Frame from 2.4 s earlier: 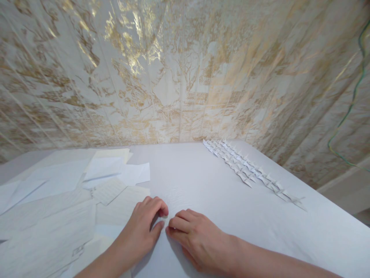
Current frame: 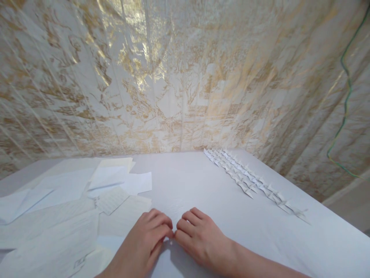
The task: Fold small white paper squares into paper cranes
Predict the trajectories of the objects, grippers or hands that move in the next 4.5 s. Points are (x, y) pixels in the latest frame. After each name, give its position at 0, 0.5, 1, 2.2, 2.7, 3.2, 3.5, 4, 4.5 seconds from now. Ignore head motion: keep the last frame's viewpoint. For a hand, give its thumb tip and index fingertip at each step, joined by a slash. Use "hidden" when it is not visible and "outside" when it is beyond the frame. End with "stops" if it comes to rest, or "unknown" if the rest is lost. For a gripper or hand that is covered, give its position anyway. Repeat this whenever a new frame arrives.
small folded white paper: (172, 238) (175, 244) (173, 243) (172, 239) (173, 239) (170, 245) (168, 245) stops
right hand: (175, 240)/(178, 243) (179, 249)/(177, 245) (179, 242)/(179, 248) (183, 244)/(172, 238) (188, 240)/(174, 230) (182, 255)/(177, 254) (178, 250)/(168, 242) (180, 263)/(172, 261) (176, 263)/(171, 263)

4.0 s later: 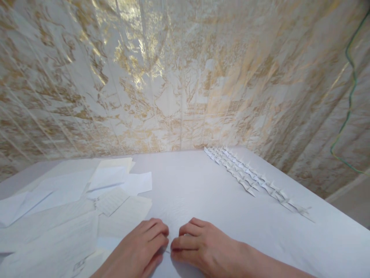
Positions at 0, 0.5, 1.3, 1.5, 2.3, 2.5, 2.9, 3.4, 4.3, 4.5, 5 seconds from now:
left hand: (156, 249)/(168, 253) (164, 241)/(166, 253) (161, 238)/(162, 250) (162, 240)/(162, 249) (164, 240)/(163, 249) (162, 241)/(161, 252) (162, 242)/(161, 253) (159, 242)/(159, 249) (162, 240)/(165, 244) (161, 239)/(165, 242) (159, 248)/(169, 250)
right hand: (181, 264)/(173, 263) (177, 265)/(172, 265) (176, 263)/(170, 263) (177, 261)/(169, 258) (172, 267)/(172, 260) (174, 265)/(171, 260) (172, 268)/(169, 260) (169, 262)/(170, 258) (171, 266)/(169, 260) (174, 270)/(172, 264) (174, 263)/(174, 260)

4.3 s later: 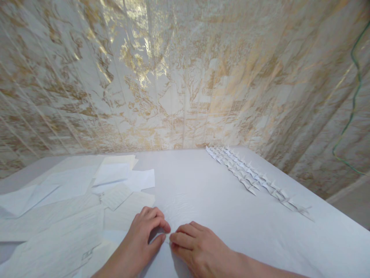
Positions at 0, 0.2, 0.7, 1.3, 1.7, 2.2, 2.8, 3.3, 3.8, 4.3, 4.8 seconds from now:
small folded white paper: (168, 238) (168, 239) (172, 239) (172, 232) (164, 227) (164, 225) (166, 233) (166, 235) (166, 234) (165, 226) (166, 231)
left hand: (166, 234)/(168, 238) (164, 234)/(168, 236) (162, 242)/(172, 244) (167, 231)/(168, 238) (166, 225)/(160, 237) (163, 217)/(160, 231) (167, 224)/(162, 237) (167, 224)/(161, 238) (169, 226)/(161, 237) (162, 221)/(159, 227) (159, 228)/(164, 230)
right hand: (174, 259)/(172, 253) (177, 262)/(175, 257) (177, 257)/(177, 253) (178, 231)/(177, 234) (170, 226)/(170, 233) (169, 222)/(166, 224) (171, 228)/(171, 229) (170, 230)/(171, 233) (164, 229)/(173, 233) (174, 223)/(166, 215) (176, 230)/(169, 233)

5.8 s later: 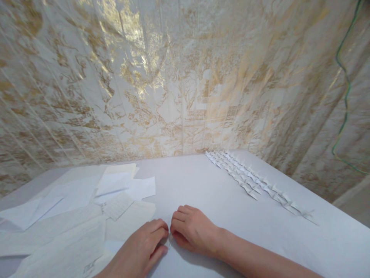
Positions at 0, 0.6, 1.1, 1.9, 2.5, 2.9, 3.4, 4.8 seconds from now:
small folded white paper: (168, 239) (168, 241) (171, 236) (168, 237) (167, 236) (168, 237) (164, 223) (168, 227)
left hand: (161, 248)/(168, 246) (163, 245)/(170, 245) (166, 231)/(168, 239) (165, 230)/(166, 236) (167, 231)/(169, 230) (167, 227)/(165, 235) (172, 219)/(176, 222) (175, 223)/(178, 228)
right hand: (173, 234)/(175, 236) (170, 237)/(173, 237) (177, 228)/(175, 231) (168, 234)/(170, 232) (168, 235)/(170, 231) (167, 232)/(170, 230) (170, 219)/(173, 220) (171, 223)/(165, 223)

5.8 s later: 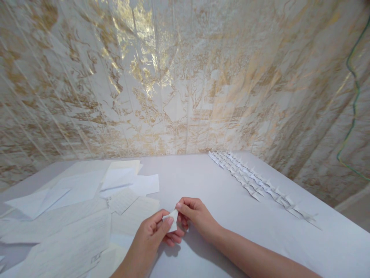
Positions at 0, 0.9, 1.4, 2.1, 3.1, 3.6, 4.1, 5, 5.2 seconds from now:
small folded white paper: (172, 220) (173, 220) (174, 233) (175, 234) (176, 231) (176, 230) (174, 230) (172, 231) (171, 228)
left hand: (177, 214)/(180, 227) (164, 226)/(173, 227) (165, 246)/(177, 237) (170, 232)/(174, 240) (168, 228)/(174, 232) (172, 223)/(173, 228) (173, 221)/(173, 227) (176, 217)/(175, 226) (175, 213)/(175, 218)
right hand: (176, 202)/(179, 216) (173, 205)/(175, 202) (181, 234)/(176, 232) (177, 229)/(177, 231) (179, 227)/(177, 229) (176, 225)/(176, 225) (177, 223)/(176, 225) (174, 228)/(176, 225) (174, 225)/(177, 225)

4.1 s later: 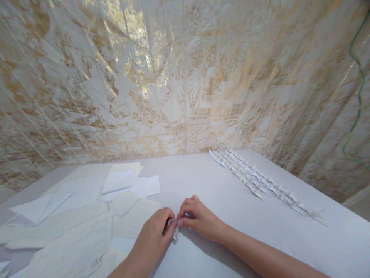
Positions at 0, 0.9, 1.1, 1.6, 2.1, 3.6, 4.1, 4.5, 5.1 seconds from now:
small folded white paper: (175, 230) (173, 232) (172, 229) (170, 214) (171, 216) (174, 215) stops
left hand: (173, 221)/(173, 227) (176, 218)/(176, 227) (174, 214)/(175, 219) (181, 213)/(182, 219) (183, 216)/(179, 227) (181, 214)/(183, 224) (180, 213)/(180, 225) (179, 214)/(178, 229) (181, 215)/(178, 232)
right hand: (178, 224)/(177, 225) (175, 228)/(177, 225) (175, 225)/(178, 225) (175, 215)/(180, 217) (174, 220)/(179, 222) (179, 212)/(176, 211) (178, 211)/(179, 213) (174, 208)/(181, 212) (172, 213)/(180, 214)

